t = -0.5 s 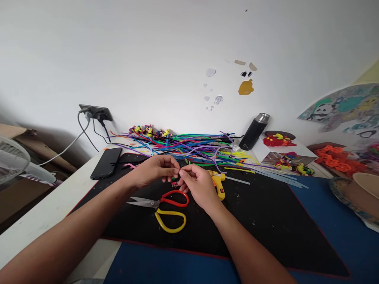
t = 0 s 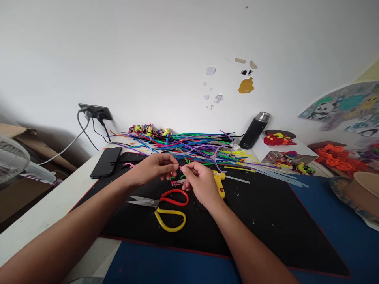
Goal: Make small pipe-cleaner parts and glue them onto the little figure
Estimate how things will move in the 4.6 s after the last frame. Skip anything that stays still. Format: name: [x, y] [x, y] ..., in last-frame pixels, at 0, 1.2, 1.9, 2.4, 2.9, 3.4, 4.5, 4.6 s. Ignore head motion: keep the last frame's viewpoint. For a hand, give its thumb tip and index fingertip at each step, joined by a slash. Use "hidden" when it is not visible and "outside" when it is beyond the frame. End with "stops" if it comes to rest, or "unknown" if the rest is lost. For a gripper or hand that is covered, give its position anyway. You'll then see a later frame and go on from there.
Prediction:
right hand: [182, 167]/[182, 172] [184, 168]/[184, 174] [184, 164]/[184, 168] [185, 162]/[183, 167] [187, 163]/[187, 169] [186, 165]/[186, 172] [187, 162]/[185, 167] [187, 161]/[185, 166]

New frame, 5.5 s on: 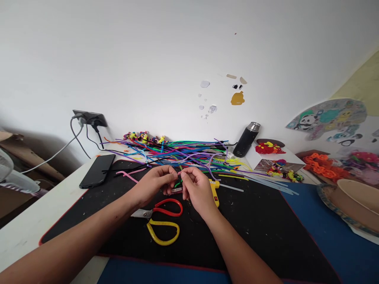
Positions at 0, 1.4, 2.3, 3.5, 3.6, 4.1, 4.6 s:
right hand: [181, 171]/[181, 177] [186, 170]/[190, 182] [180, 172]/[181, 178] [184, 167]/[184, 179] [183, 168]/[182, 176] [181, 171]/[180, 176] [183, 169]/[179, 173]

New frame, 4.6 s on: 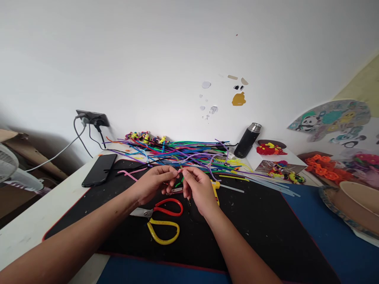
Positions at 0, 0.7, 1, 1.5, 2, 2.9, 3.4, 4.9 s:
left hand: [181, 173]/[175, 180] [183, 175]/[176, 184] [182, 172]/[180, 172] [183, 174]/[178, 177] [180, 170]/[175, 174] [180, 173]/[176, 175] [181, 174]/[174, 178] [178, 169]/[173, 174]
right hand: [183, 169]/[179, 174] [181, 172]/[181, 176] [180, 172]/[180, 177] [181, 172]/[180, 179] [179, 173]/[177, 181] [177, 174]/[178, 181] [177, 174]/[178, 181] [181, 171]/[180, 180]

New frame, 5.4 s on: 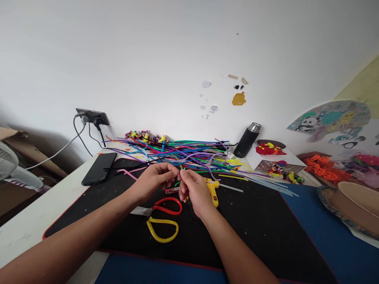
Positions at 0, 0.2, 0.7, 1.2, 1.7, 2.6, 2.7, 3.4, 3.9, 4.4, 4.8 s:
short pink pipe-cleaner piece: [179, 171] [179, 172] [159, 182] [151, 190] stops
short pink pipe-cleaner piece: hidden hidden hidden [155, 179] [155, 179] [155, 178] [155, 177] [155, 189] stops
left hand: [181, 171]/[177, 177] [180, 172]/[176, 176] [165, 183]/[159, 184] [152, 190]/[148, 193] [135, 185]/[138, 183] [157, 178]/[157, 179] [157, 178]/[156, 179] [156, 182]/[155, 190] [157, 184]/[157, 189] [156, 187]/[158, 191] [154, 181]/[155, 185]
right hand: [181, 169]/[180, 181] [179, 170]/[178, 181] [179, 171]/[179, 179] [170, 179]/[173, 187] [165, 185]/[166, 194] [142, 219]/[144, 226] [141, 220]/[144, 227] [141, 222]/[143, 227] stops

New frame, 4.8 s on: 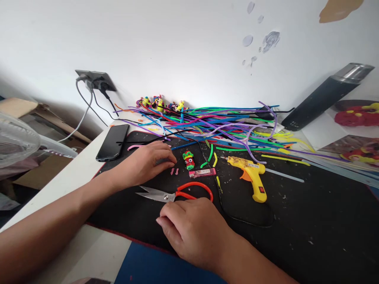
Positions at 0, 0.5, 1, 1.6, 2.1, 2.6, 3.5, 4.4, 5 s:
short pink pipe-cleaner piece: [172, 171] [172, 171] [174, 171] [173, 162] [201, 162] [212, 159] [203, 145] [204, 139] [202, 147]
pink-red lighter: [203, 173] [203, 173] [203, 173] [203, 173] [203, 173] [203, 173] [198, 175] [207, 163] [202, 173]
left hand: [174, 162]/[175, 167] [169, 164]/[171, 168] [173, 169]/[174, 171] [174, 164]/[169, 168] [204, 162]/[196, 166] [217, 160]/[206, 164] [209, 148]/[198, 153] [212, 146]/[198, 148] [209, 147]/[198, 152]
right hand: [159, 219]/[166, 222] [159, 220]/[164, 224] [159, 221]/[165, 224] [176, 193]/[176, 200] [205, 159]/[204, 167] [216, 154]/[215, 163] [202, 173]/[202, 172] [206, 159]/[205, 170] [196, 166]/[200, 173]

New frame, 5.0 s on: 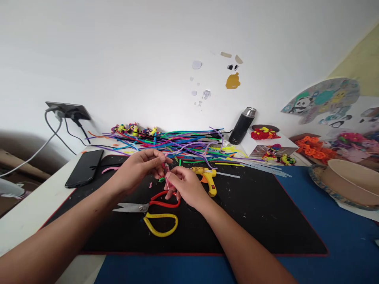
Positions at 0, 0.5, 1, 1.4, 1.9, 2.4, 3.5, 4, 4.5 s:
short pink pipe-cleaner piece: [165, 159] [167, 156] [166, 156] [167, 157] [167, 158] [170, 161] [172, 163] [172, 165] [171, 167]
pink-red lighter: [168, 178] [172, 185] [174, 182] [176, 178] [176, 180] [175, 178] [178, 173] stops
left hand: [168, 158]/[164, 163] [170, 158]/[167, 163] [169, 158]/[164, 163] [169, 160]/[165, 164] [169, 160]/[166, 164] [171, 161]/[168, 167] [173, 164]/[168, 170] [173, 166]/[169, 171] [175, 168]/[169, 172]
right hand: [163, 173]/[168, 180] [164, 169]/[165, 181] [166, 170]/[167, 177] [174, 162]/[168, 181] [169, 166]/[173, 177] [168, 167]/[166, 182] [169, 171]/[178, 183] [169, 173]/[176, 184] [168, 174]/[177, 185]

